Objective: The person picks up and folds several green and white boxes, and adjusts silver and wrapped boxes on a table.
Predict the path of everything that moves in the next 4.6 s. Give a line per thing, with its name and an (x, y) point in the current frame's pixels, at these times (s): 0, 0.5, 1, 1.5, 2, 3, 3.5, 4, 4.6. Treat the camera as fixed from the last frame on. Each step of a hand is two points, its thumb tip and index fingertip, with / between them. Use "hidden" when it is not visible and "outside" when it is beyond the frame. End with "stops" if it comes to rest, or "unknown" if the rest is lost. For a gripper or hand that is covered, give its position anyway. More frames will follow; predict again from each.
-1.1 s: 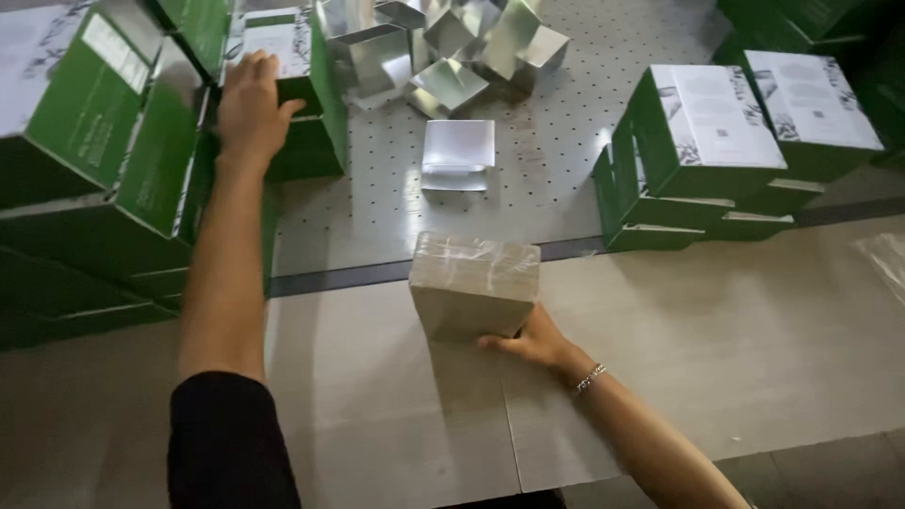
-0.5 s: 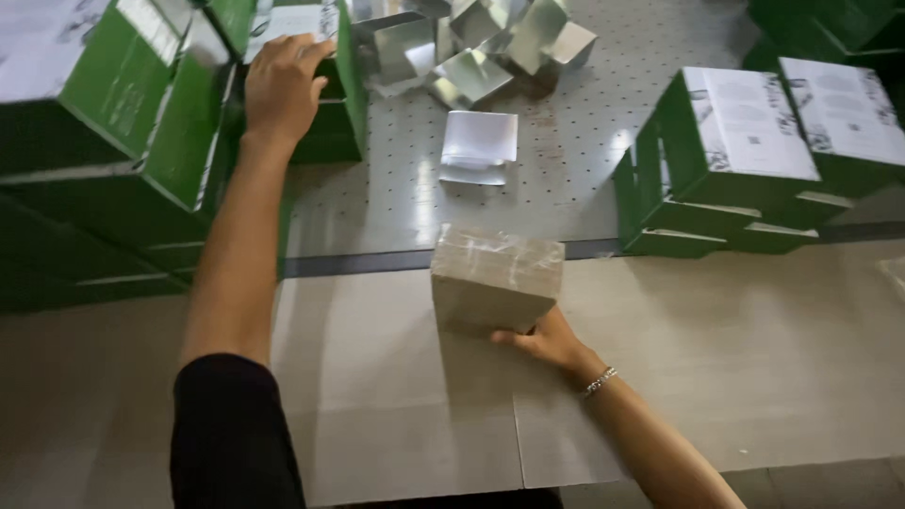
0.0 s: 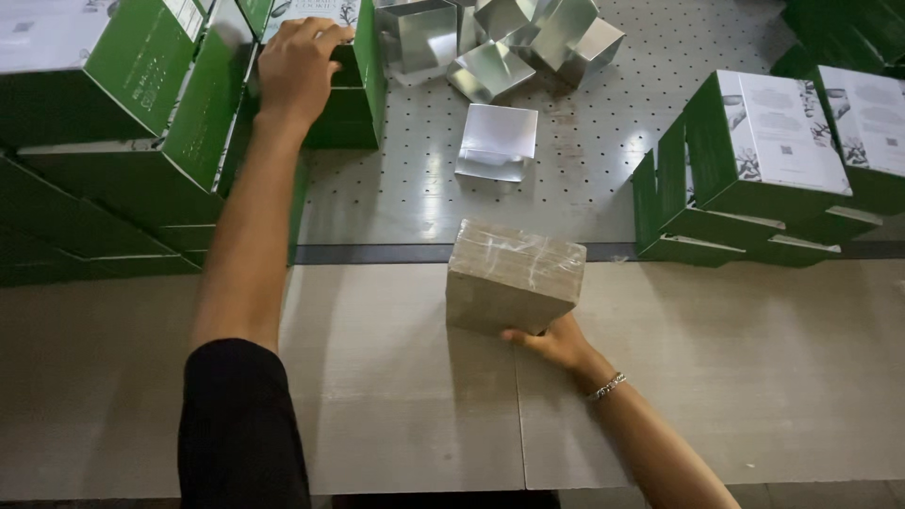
plastic-wrapped tan box: (513, 277) (508, 278) (509, 278) (510, 283) (517, 283) (495, 285) (469, 255) (471, 251) (460, 279)
silver cardboard sleeve: (496, 141) (496, 141) (496, 141) (496, 141) (496, 141) (496, 141) (496, 141) (526, 125) (494, 196)
left hand: (341, 67)/(357, 26) (399, 103)/(392, 63) (487, 348)/(479, 288) (479, 354)/(465, 298) (465, 351)/(458, 279) (464, 354)/(457, 294) (458, 325)/(427, 279) (451, 321)/(423, 270) (446, 320)/(425, 269)
right hand: (506, 344)/(512, 302) (504, 343)/(510, 301) (503, 338)/(515, 291) (505, 343)/(511, 303) (514, 345)/(552, 278) (518, 340)/(506, 291) (538, 210)/(560, 169) (575, 152)/(572, 161) (569, 152)/(529, 89)

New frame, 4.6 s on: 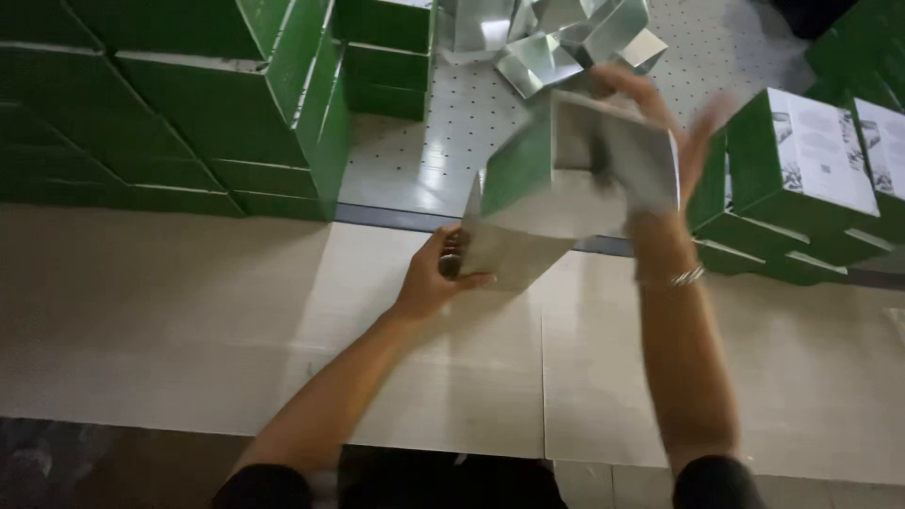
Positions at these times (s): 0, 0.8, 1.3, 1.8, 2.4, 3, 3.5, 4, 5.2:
plastic-wrapped tan box: (509, 252) (530, 200) (521, 224) (480, 214) stops
silver cardboard sleeve: (580, 167) (535, 217) (502, 284) (481, 272) (472, 273) stops
green and white box: (806, 165) (806, 165) (806, 165) (806, 165) (696, 231) (590, 345) (590, 337) (578, 328) (575, 328)
left hand: (494, 288)/(476, 238) (496, 290)/(437, 207) (496, 308)/(482, 247) (476, 322)/(444, 229) (437, 350)/(408, 272) (558, 384)/(555, 319) (547, 379)/(544, 311) (537, 382)/(546, 319) (536, 372)/(545, 307)
right hand: (673, 130)/(642, 67) (554, 234)/(610, 150) (513, 302)/(523, 262) (749, 208)/(870, 221) (749, 321)/(753, 288) (640, 450)/(668, 399) (575, 390)/(577, 387) (550, 398)/(561, 385) (547, 396)/(553, 377)

